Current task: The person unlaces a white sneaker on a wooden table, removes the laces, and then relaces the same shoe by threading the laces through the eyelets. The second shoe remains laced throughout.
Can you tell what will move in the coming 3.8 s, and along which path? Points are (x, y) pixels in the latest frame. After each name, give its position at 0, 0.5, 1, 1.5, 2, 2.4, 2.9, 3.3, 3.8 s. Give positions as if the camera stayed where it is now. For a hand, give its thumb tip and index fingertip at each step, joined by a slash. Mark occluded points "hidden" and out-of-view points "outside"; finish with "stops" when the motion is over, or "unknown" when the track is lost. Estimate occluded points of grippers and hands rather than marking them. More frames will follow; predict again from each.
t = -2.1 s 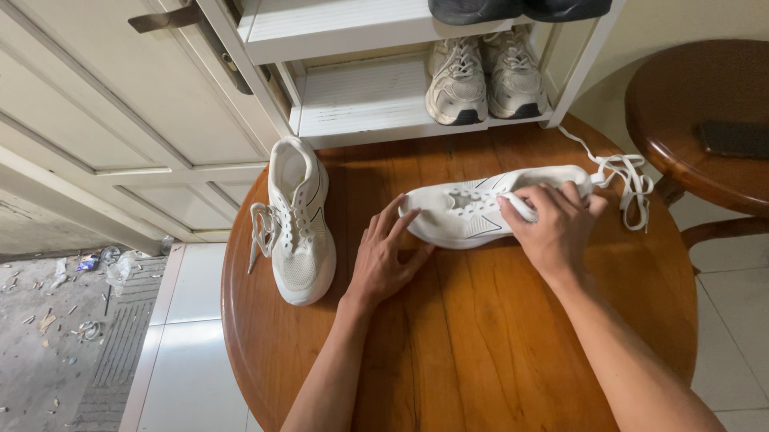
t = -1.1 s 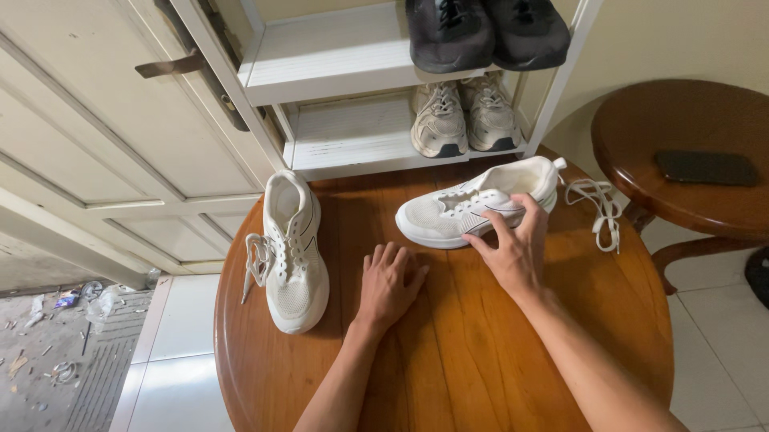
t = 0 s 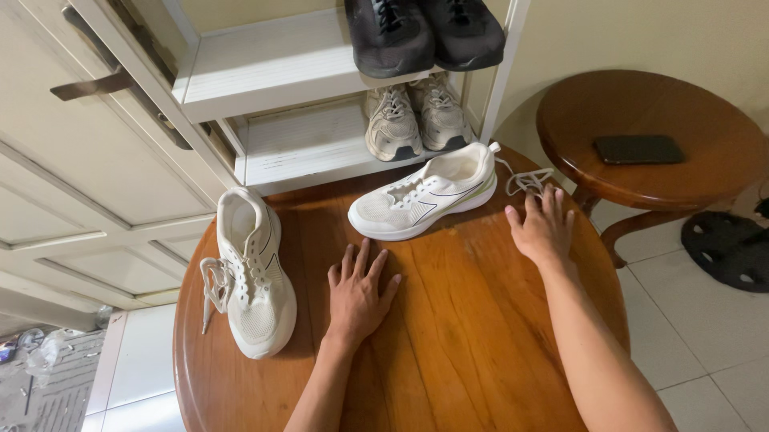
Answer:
loose white shoelace: (529, 181) (459, 224) (397, 321) (397, 283) (400, 280) (405, 273) (412, 285) (410, 275) (401, 264)
left hand: (397, 278)/(382, 249) (397, 278)/(381, 250) (396, 285)/(385, 260) (385, 283)/(379, 274) (375, 270)/(374, 266) (380, 276)/(381, 268) (389, 287)/(373, 266) (386, 290)/(384, 281) (373, 275)/(378, 269)
right hand: (509, 208)/(531, 189) (432, 271)/(439, 243) (410, 326)/(381, 313) (430, 269)/(427, 256) (434, 251)/(437, 245) (439, 245)/(437, 230) (452, 244)/(444, 239) (431, 285)/(424, 268) (443, 269)/(430, 260)

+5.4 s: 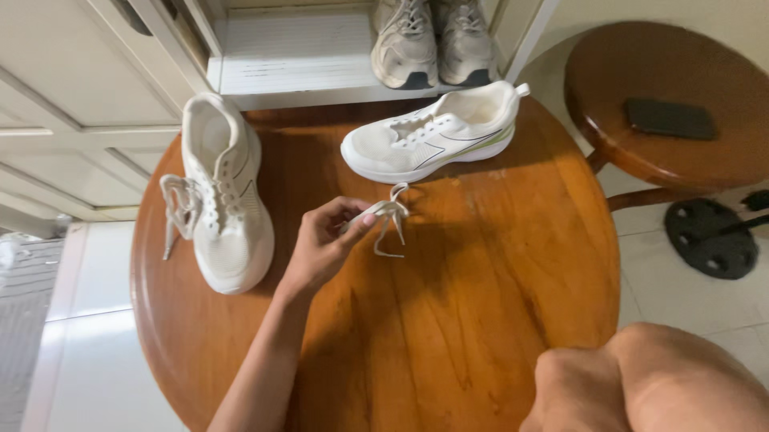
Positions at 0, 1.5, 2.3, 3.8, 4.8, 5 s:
loose white shoelace: (388, 212) (450, 249) (428, 246) (415, 268) (423, 265) (432, 263)
left hand: (371, 218)/(373, 213) (338, 208)/(341, 209) (346, 223)/(327, 223) (399, 230)/(398, 229) (357, 213)/(359, 214) (340, 203)/(343, 204)

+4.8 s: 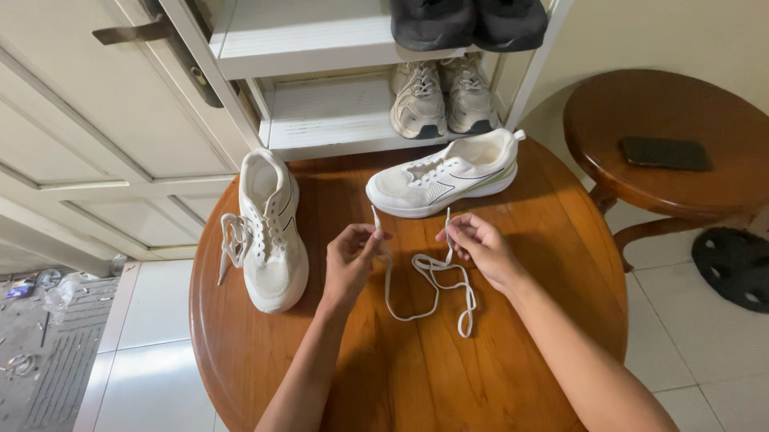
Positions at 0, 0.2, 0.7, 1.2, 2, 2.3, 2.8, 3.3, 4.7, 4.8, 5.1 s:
loose white shoelace: (435, 276) (442, 274) (468, 281) (506, 256) (494, 262) (465, 245) (436, 285) (441, 266) (431, 276) (432, 274) (440, 273)
left hand: (379, 233)/(380, 234) (365, 224)/(367, 225) (106, 208)/(115, 205) outside outside outside (377, 218)/(385, 220) (417, 241)/(420, 243) (417, 251)/(417, 247) (419, 251)/(421, 246) (433, 263)/(435, 255)
right hand: (453, 228)/(450, 229) (476, 218)/(474, 218) (765, 141)/(758, 136) outside outside outside (486, 217)/(480, 213) (428, 241)/(424, 243) (425, 248)/(416, 242) (426, 247)/(417, 244) (434, 243)/(429, 245)

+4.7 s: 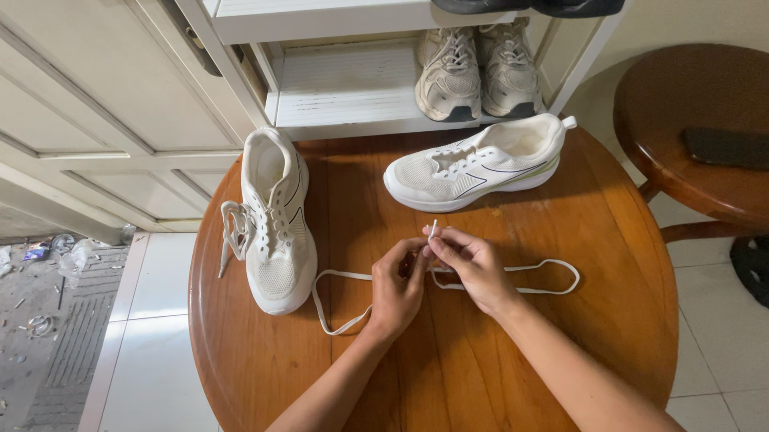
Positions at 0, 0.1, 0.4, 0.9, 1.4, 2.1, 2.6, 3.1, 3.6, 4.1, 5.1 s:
loose white shoelace: (445, 280) (446, 278) (456, 279) (424, 204) (419, 281) (450, 210) (453, 217) (474, 243) (460, 237) (446, 233) (455, 223)
left hand: (429, 249)/(429, 243) (431, 250)/(434, 243) (448, 266)/(450, 256) (370, 238)/(370, 234) (344, 231)/(341, 211) (451, 168)/(450, 166) (450, 147)/(432, 138) (457, 181)/(467, 145) (433, 170)/(427, 159) (415, 154)/(412, 149) (426, 161)/(421, 156)
right hand: (438, 245)/(428, 236) (440, 244)/(429, 240) (450, 240)/(444, 241) (601, 171)/(581, 169) (575, 206)/(572, 167) (485, 201)/(477, 163) (489, 177)/(471, 150) (477, 191)/(481, 157) (475, 185)/(465, 159) (451, 193)/(445, 173) (494, 179)/(484, 186)

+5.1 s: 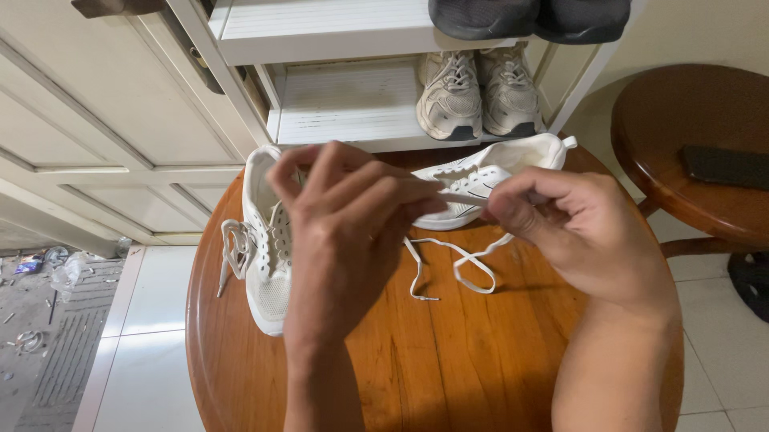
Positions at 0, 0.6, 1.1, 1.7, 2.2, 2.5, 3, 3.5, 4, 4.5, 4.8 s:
loose white shoelace: (460, 254) (447, 251) (449, 264) (387, 172) (426, 272) (437, 262) (362, 174) (442, 246) (395, 223) (361, 203) (354, 215)
left hand: (432, 193)/(426, 189) (347, 186)/(337, 151) (437, 219)/(425, 209) (242, 156)/(240, 171) (445, 251)/(432, 179) (419, 216)/(407, 208) (223, 148)/(210, 163) (444, 251)/(439, 195) (328, 187)/(318, 182) (237, 163)/(222, 165) (198, 157)/(195, 169)
right hand: (500, 210)/(488, 214) (500, 209)/(490, 215) (464, 222)/(462, 225) (523, 194)/(520, 194) (465, 237)/(466, 237) (469, 233)/(467, 229) (523, 206)/(516, 203) (464, 237)/(460, 237) (501, 215)/(491, 212) (540, 193)/(531, 197) (570, 186)/(561, 193)

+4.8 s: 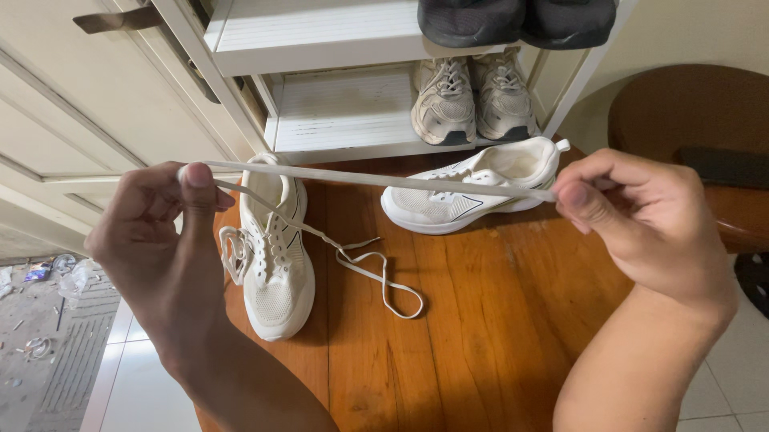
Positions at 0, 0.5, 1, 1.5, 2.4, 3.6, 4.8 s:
white unlaced sneaker: (472, 188) (472, 188) (472, 188) (472, 188) (472, 188) (472, 188) (495, 224)
loose white shoelace: (354, 222) (386, 257) (393, 291) (393, 291) (393, 291) (359, 255) (363, 256)
left hand: (204, 168)/(201, 179) (343, 231)/(329, 191) (365, 246)/(333, 184) (370, 251)/(338, 192) (409, 327)/(354, 268) (405, 282)/(376, 241) (396, 282)/(374, 247)
right hand: (563, 192)/(555, 198) (509, 224)/(498, 193) (441, 268)/(423, 206) (450, 271)/(440, 201) (435, 283)/(437, 248) (448, 253)/(452, 235) (512, 220)/(539, 217)

